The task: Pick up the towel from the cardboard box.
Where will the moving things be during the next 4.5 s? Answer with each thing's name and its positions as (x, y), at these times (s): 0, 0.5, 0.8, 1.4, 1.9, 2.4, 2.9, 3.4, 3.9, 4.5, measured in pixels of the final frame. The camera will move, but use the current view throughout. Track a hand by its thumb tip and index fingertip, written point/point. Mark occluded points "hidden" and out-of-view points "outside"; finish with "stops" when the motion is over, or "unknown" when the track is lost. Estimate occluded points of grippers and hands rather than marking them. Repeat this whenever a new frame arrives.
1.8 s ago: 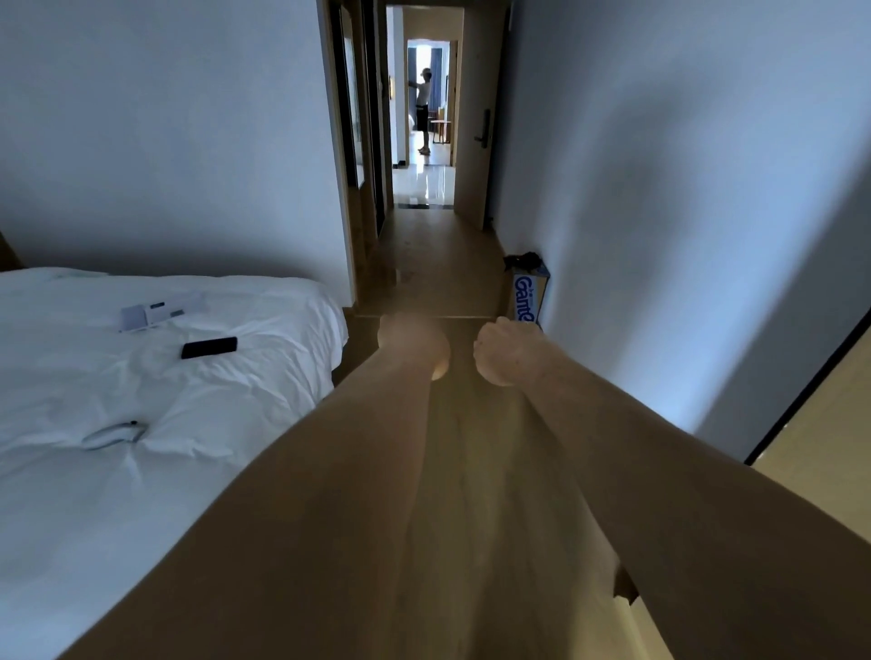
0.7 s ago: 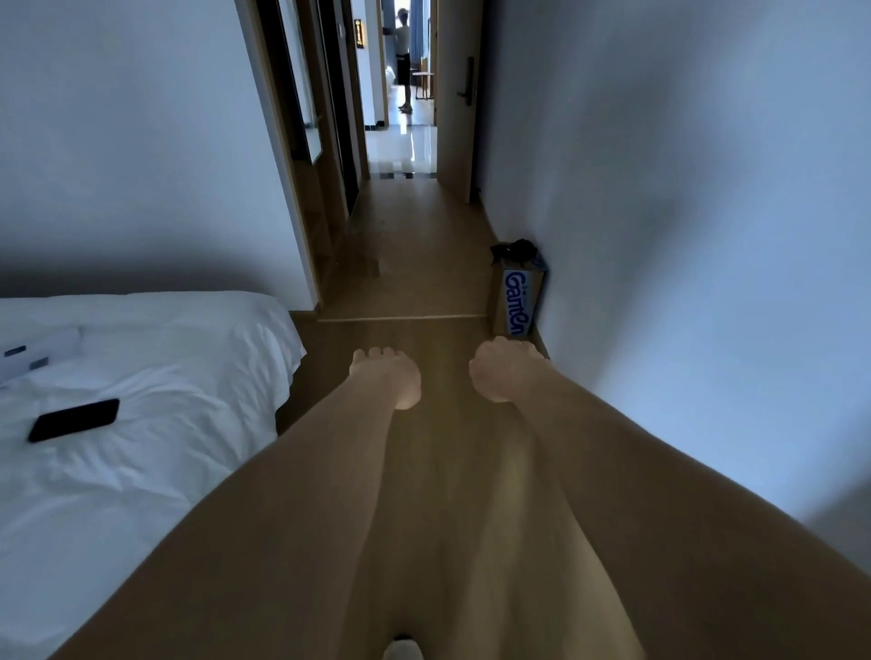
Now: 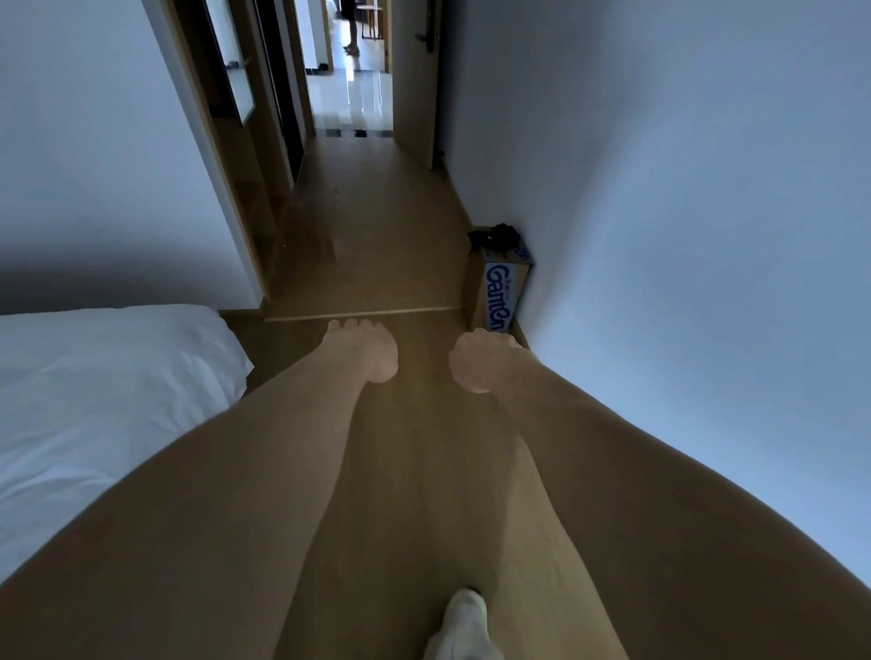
left hand: (379, 351)/(370, 319) (426, 239)/(418, 226) (446, 209)/(439, 198) (469, 166)/(464, 159) (483, 161)/(479, 157) (499, 168)/(493, 167) (494, 198)/(489, 197) (495, 230)/(493, 225) (493, 247)/(495, 234) (492, 226)/(494, 222)
right hand: (470, 355)/(468, 363) (482, 244)/(482, 256) (497, 217)/(495, 225) (495, 179)/(494, 182) (501, 175)/(502, 177) (511, 166)/(514, 170) (501, 194)/(504, 198) (497, 228)/(501, 226) (494, 245)/(498, 235) (501, 226)/(503, 224)

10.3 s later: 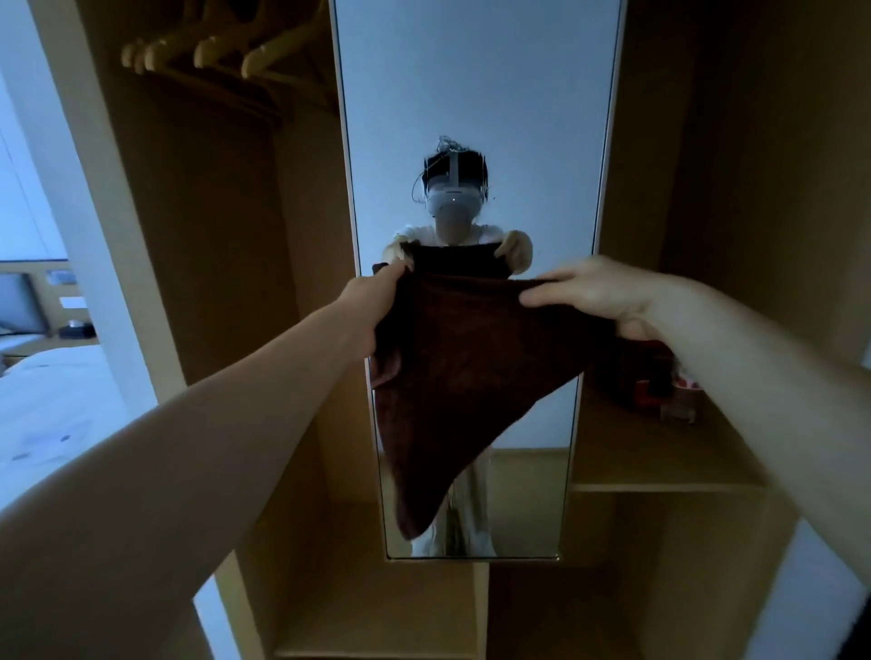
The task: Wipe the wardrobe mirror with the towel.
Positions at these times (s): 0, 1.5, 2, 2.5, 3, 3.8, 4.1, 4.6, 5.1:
dark brown towel: (463, 367) (487, 365) (537, 343) (565, 344) (479, 199) (519, 77) (499, 57) (498, 28) (517, 84)
left hand: (412, 263)/(406, 293) (482, 267)/(476, 298) (533, 226)/(506, 239) (486, 196)/(488, 212) (421, 128)/(421, 123) (491, 71)/(482, 48) (489, 59)/(482, 16) (490, 35)/outside (501, 94)/(507, 48)
right hand: (516, 302)/(514, 301) (498, 268)/(495, 275) (560, 219)/(553, 200) (536, 207)/(514, 212) (466, 63)/(477, 62) outside outside outside (540, 61)/(550, 25)

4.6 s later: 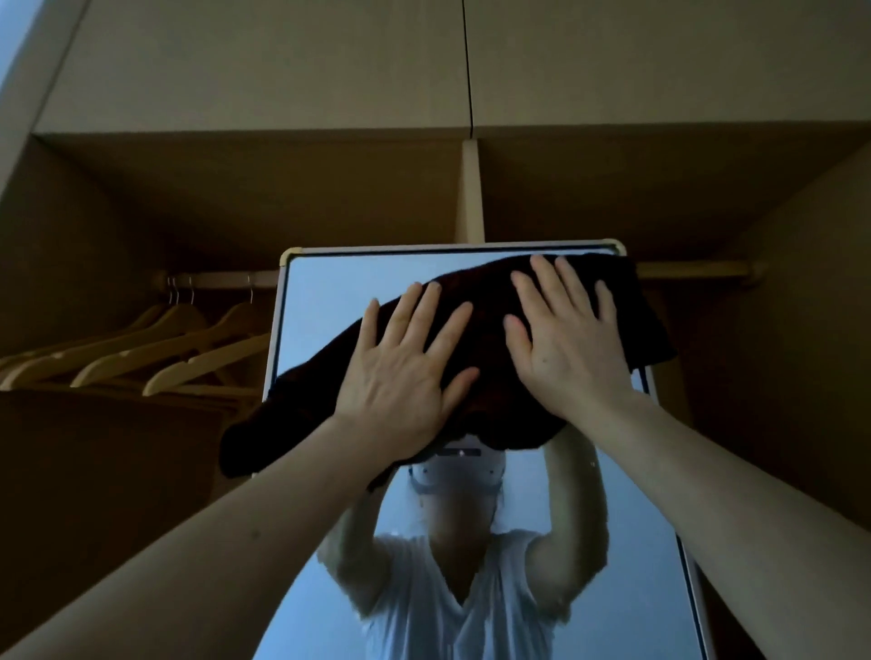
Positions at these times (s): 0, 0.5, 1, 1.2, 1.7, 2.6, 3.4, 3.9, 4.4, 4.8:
dark brown towel: (483, 354) (517, 417) (524, 348) (538, 416) (531, 361) (515, 351) (504, 325) (486, 370) (474, 429) (466, 331)
left hand: (475, 364)/(463, 305) (496, 434)/(498, 374) (516, 341)/(511, 287) (514, 430)/(513, 367) (514, 366)/(501, 323) (511, 365)/(503, 308) (503, 336)/(492, 276) (478, 389)/(472, 327) (467, 457)/(465, 380) (459, 347)/(451, 284)
right hand: (510, 312)/(517, 272) (546, 394)/(549, 352) (553, 308)/(561, 273) (565, 389)/(565, 347) (562, 332)/(555, 294) (539, 331)/(541, 286) (518, 303)/(529, 255) (503, 353)/(511, 304) (496, 416)/(503, 359) (481, 313)/(490, 262)

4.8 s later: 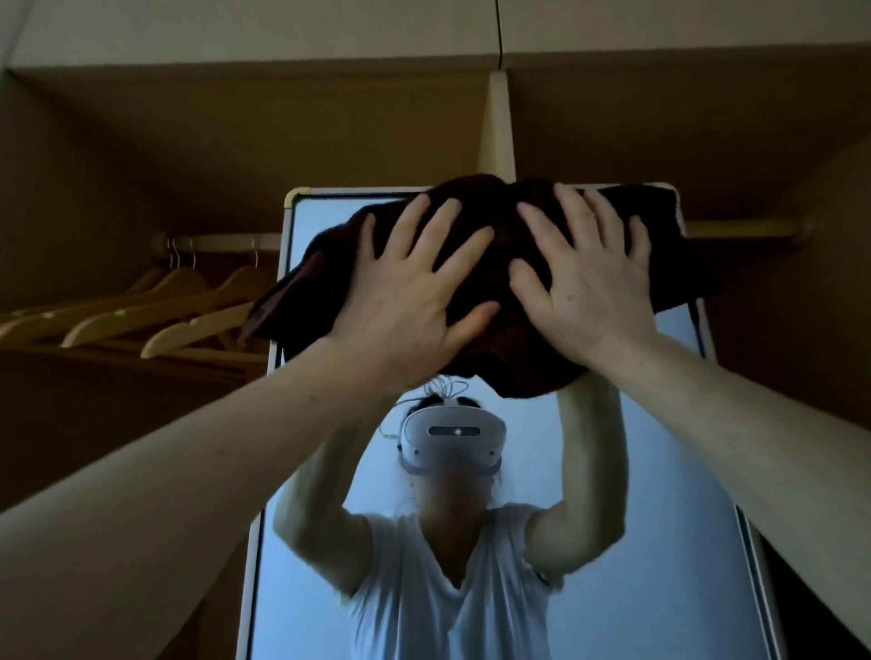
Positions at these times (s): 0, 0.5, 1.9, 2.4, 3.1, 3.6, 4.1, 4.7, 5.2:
dark brown towel: (498, 283) (523, 382) (312, 376) (342, 379) (316, 414) (510, 359) (293, 376) (555, 408) (445, 535)
left hand: (492, 299)/(481, 230) (509, 406)/(507, 329) unknown
right hand: (516, 261)/(524, 206) (545, 367)/(553, 309) (307, 254)/(297, 257) (278, 259)/(284, 244) (287, 289)/(287, 251) (512, 233)/(534, 204) (294, 248)/(290, 208) (482, 218)/(466, 203) (324, 487)/(295, 424)

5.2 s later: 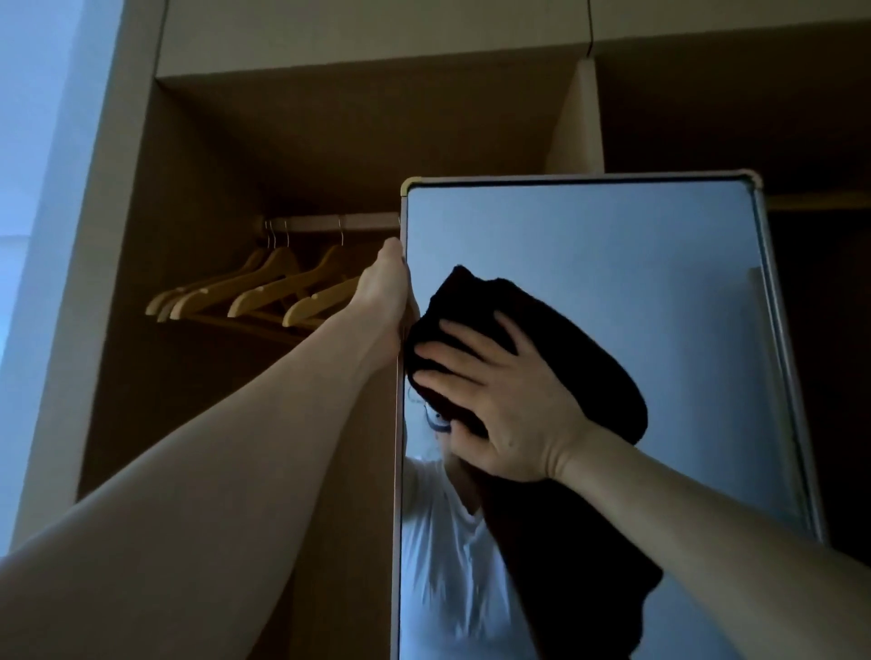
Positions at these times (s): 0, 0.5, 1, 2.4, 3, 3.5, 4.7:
dark brown towel: (551, 469) (523, 451) (503, 374) (619, 359) (646, 316) (659, 336) (641, 292)
left hand: (401, 251)/(434, 274) (378, 245)/(427, 281) (380, 243)/(426, 284) (594, 293)/(578, 246) (640, 319)/(612, 286) (641, 357)/(636, 294) (643, 283)/(628, 244)
right hand: (451, 430)/(420, 381) (431, 396)/(406, 337) (430, 288)/(418, 232) (574, 240)/(590, 189) (664, 240)/(682, 213) (681, 276)/(705, 236) (667, 243)/(679, 207)

